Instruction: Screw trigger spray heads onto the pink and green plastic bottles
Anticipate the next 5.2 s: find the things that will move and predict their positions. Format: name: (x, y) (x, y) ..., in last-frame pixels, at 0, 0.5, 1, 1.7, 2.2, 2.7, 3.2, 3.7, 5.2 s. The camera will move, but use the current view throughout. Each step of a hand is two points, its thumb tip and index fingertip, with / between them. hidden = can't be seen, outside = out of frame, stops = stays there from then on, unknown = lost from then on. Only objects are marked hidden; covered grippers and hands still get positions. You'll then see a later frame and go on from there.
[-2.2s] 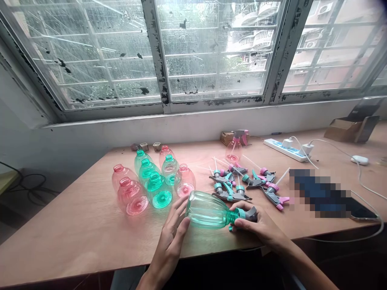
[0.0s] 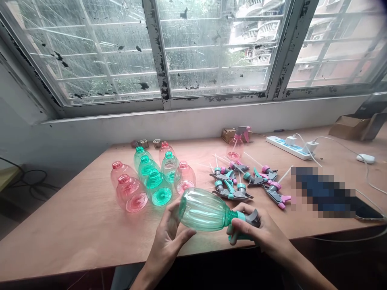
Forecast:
left hand: (193, 226)/(185, 203) (197, 220)/(188, 198) (198, 226)/(188, 196) (196, 226)/(187, 201) (197, 223)/(187, 209) (194, 222)/(185, 208) (193, 221)/(186, 207) stops
right hand: (231, 220)/(232, 224) (229, 219)/(231, 211) (230, 218)/(232, 212) (231, 219)/(231, 211) (230, 219)/(232, 211) (230, 221)/(232, 213) (230, 222)/(231, 213) (232, 217)/(232, 209) (230, 220)/(231, 213)

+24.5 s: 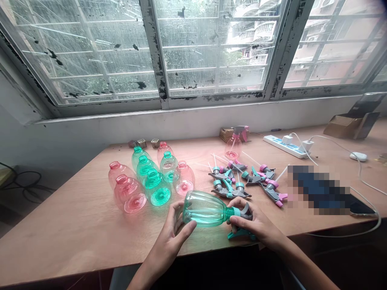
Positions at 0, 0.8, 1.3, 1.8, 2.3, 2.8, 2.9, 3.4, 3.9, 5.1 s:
left hand: (193, 218)/(188, 204) (195, 220)/(190, 194) (195, 222)/(189, 194) (195, 222)/(191, 194) (194, 220)/(193, 204) (194, 218)/(195, 202) (193, 218)/(194, 202) (194, 218)/(192, 199) (189, 214)/(188, 213) (191, 215)/(191, 206)
right hand: (229, 218)/(229, 211) (230, 217)/(230, 209) (229, 215)/(231, 211) (230, 215)/(230, 212) (230, 213)/(231, 210) (231, 210)/(231, 206) (231, 211)/(231, 206) (229, 214)/(230, 207) stops

